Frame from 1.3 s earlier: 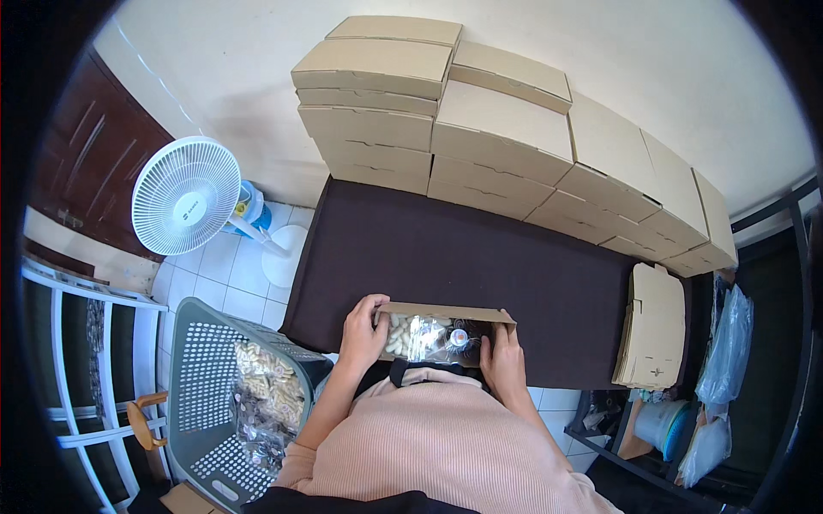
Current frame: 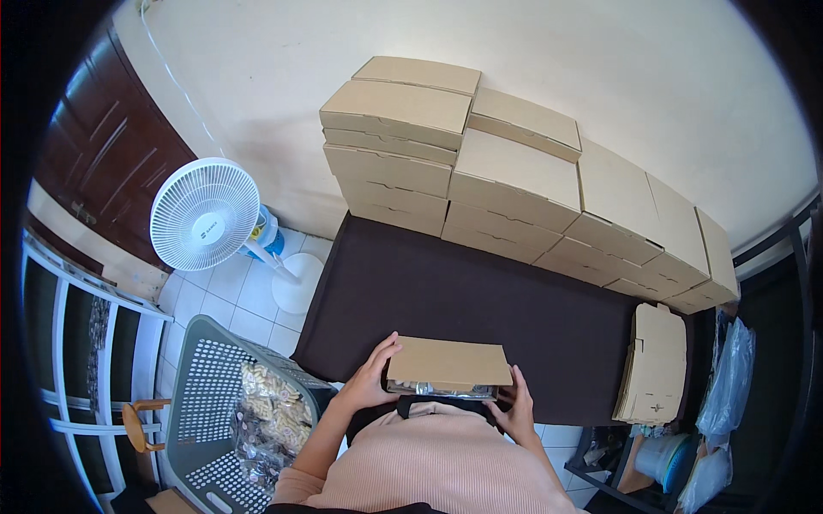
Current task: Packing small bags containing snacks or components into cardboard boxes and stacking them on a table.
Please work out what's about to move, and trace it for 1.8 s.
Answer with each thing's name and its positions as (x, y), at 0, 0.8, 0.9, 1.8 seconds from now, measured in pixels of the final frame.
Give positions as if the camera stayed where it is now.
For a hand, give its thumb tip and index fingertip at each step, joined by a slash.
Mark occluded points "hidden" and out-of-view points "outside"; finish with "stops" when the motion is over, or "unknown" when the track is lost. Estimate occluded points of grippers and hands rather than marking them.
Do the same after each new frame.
brown cardboard box with snack bags: (447, 369) (457, 313) stops
left hand: (406, 391)/(401, 344) (424, 335)/(417, 287) (425, 334)/(415, 287) (431, 339)/(417, 291)
right hand: (486, 401)/(510, 367) (503, 335)/(502, 321) (501, 337)/(501, 322) (469, 353)/(486, 319)

